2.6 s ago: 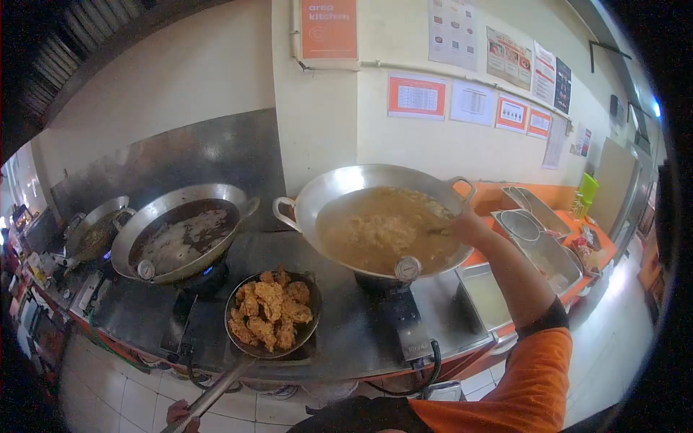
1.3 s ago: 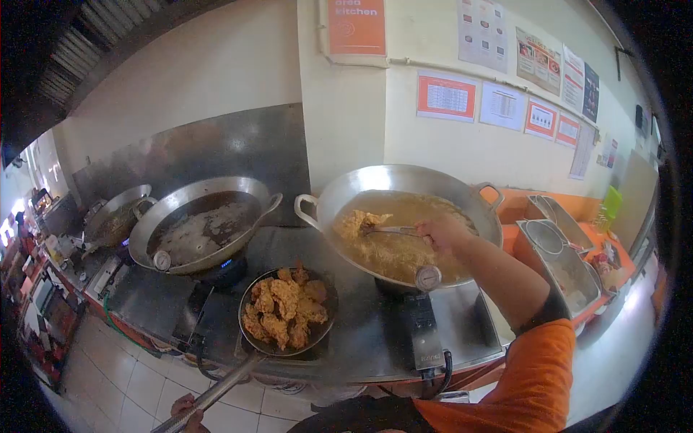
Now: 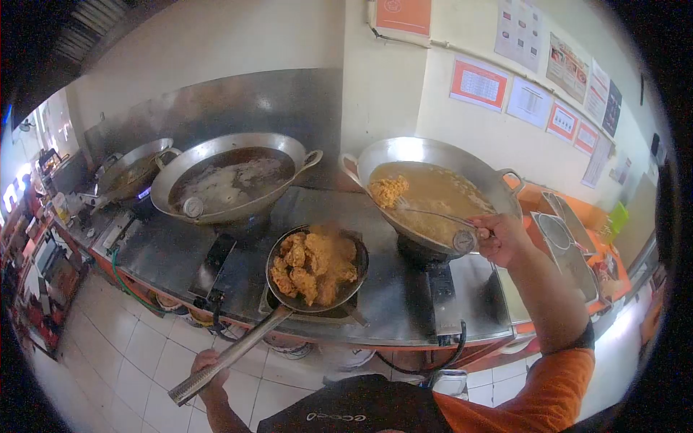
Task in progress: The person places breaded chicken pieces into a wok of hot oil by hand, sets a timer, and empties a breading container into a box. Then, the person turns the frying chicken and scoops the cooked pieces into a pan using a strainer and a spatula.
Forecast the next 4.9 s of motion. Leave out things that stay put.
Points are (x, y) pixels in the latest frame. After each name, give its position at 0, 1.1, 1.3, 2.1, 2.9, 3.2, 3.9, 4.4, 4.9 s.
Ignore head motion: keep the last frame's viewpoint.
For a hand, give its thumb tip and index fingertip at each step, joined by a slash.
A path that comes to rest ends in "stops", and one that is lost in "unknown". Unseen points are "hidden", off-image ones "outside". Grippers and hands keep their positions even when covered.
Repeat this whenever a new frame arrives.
slotted metal spatula: (435, 214) (374, 264) (379, 252) (460, 178) (463, 219) (449, 212) (435, 203) (435, 209) (409, 202)
fried chicken piece: (388, 191) (342, 247) (347, 247) (349, 246) (357, 244) (358, 243) (358, 244) (354, 244) (344, 246)
large fried chicken piece: hidden hidden hidden hidden (435, 200) (412, 193) (395, 189) (388, 191) (353, 178)
right hand: (481, 220)/(472, 218) (404, 306)/(395, 282) (410, 300)/(402, 274) (490, 221)/(488, 213) (485, 230)/(481, 230) (476, 228)/(474, 228) (458, 208)/(453, 207) (481, 213)/(475, 211) (474, 210)/(464, 207)

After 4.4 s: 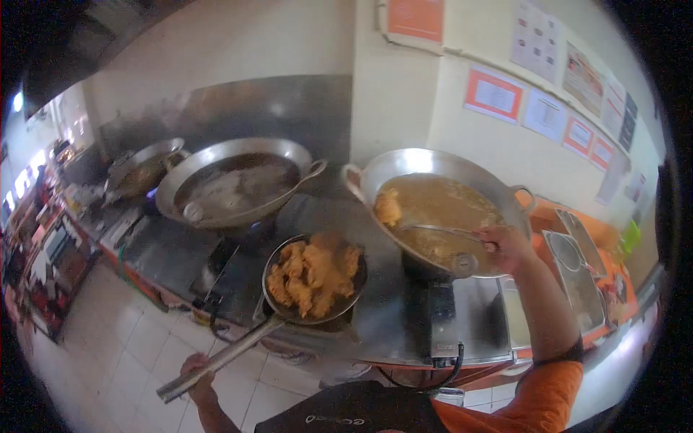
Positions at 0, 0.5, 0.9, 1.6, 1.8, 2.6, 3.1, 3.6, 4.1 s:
slotted metal spatula: (435, 228) (405, 222) (365, 273) (331, 283) (341, 260) (460, 243) (444, 225) (475, 212) (437, 220)
long-handled round metal strainer: (305, 293) (295, 295) (285, 296) (262, 298) (279, 298) (309, 294) stops
fried chicken piece: (350, 260) (337, 263) (326, 269) (303, 269) (316, 268) (353, 260) stops
large fried chicken piece: (388, 207) (348, 193) (306, 245) (270, 275) (284, 273) (310, 273) stops
left hand: (209, 371)/(201, 365) (210, 369)/(201, 365) (199, 361)/(194, 361) (169, 339)/(172, 336) (176, 350)/(179, 349) (196, 371)/(193, 361) (198, 375)/(192, 361) (195, 374)/(189, 360) (188, 370)/(186, 358)
right hand: (484, 236)/(479, 233) (474, 235)/(464, 231) (423, 286)/(413, 281) (375, 330)/(366, 302) (393, 298)/(387, 282) (490, 251)/(491, 250) (483, 244)/(476, 236) (490, 230)/(489, 230) (467, 237)/(465, 233)

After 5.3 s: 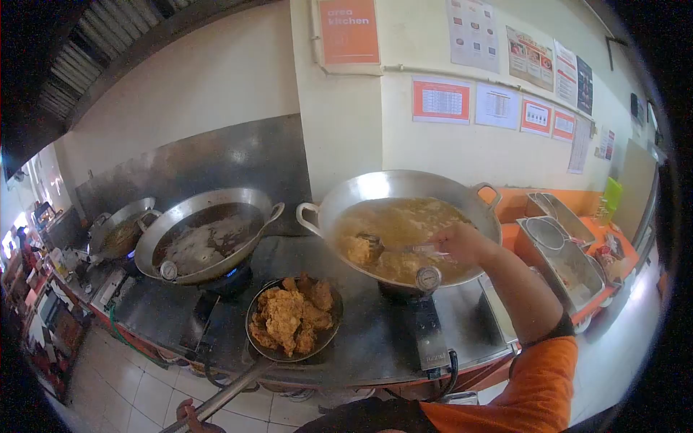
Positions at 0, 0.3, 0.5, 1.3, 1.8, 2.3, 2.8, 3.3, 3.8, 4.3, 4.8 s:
slotted metal spatula: (403, 250) (402, 251) (398, 250) (397, 253) (393, 260) (392, 260) (362, 250) (322, 307) (312, 360) (336, 342) (332, 344)
fried chicken piece: (321, 294) (320, 296) (319, 295) (316, 296) (314, 298) (312, 300) (307, 301) hidden hidden hidden hidden
large fried chicken piece: (283, 311) (283, 313) (283, 312) (282, 312) (283, 312) (282, 311) (282, 313) (281, 314) (280, 318) (288, 319) (299, 330)
small fried chicken piece: (358, 250) (349, 248) (343, 243) (342, 245) (344, 247) (340, 245) (311, 250) (320, 304) (331, 331) (350, 346) (350, 346)
left hand: (194, 416)/(188, 406) (186, 412)/(190, 403) (189, 411)/(188, 405) (191, 410)/(191, 407) (184, 408)/(186, 404) (185, 406)/(185, 405) (181, 405)/(180, 403) (172, 397)/(170, 395) (162, 383)/(161, 378) (177, 393)/(182, 388) (184, 396)/(188, 393)
right hand: (442, 253)/(431, 246) (449, 256)/(436, 248) (448, 256)/(439, 250) (448, 250)/(439, 250) (443, 263)/(434, 260) (440, 259)/(435, 260) (414, 250)/(408, 250) (354, 344)/(348, 318) (313, 387)/(312, 361) (354, 377)/(353, 362) (344, 387)/(345, 368)

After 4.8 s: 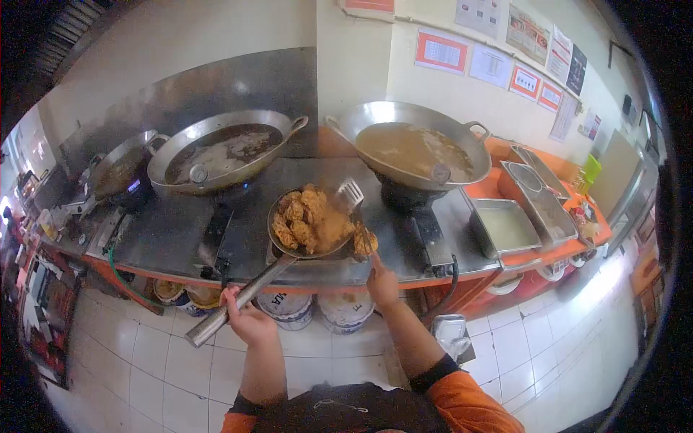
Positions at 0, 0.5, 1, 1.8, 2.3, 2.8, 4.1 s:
slotted metal spatula: (363, 229) (361, 229) (367, 223) (433, 270) (387, 264) (390, 266) (379, 206)
small fried chicken piece: (364, 242) (364, 242) (364, 242) (364, 242) (364, 242) (369, 240) (335, 208)
left hand: (225, 295)/(228, 292) (350, 303)/(344, 300) (377, 266)/(385, 261) (312, 353)/(310, 342) (267, 364)/(264, 355) (269, 377)/(261, 364) (249, 382)/(247, 377)
right hand: (374, 271)/(375, 253) (371, 273)/(373, 257) (380, 264)/(383, 254) (455, 288)/(451, 281) (415, 277)/(409, 275) (417, 288)/(413, 280) (430, 208)/(420, 209)

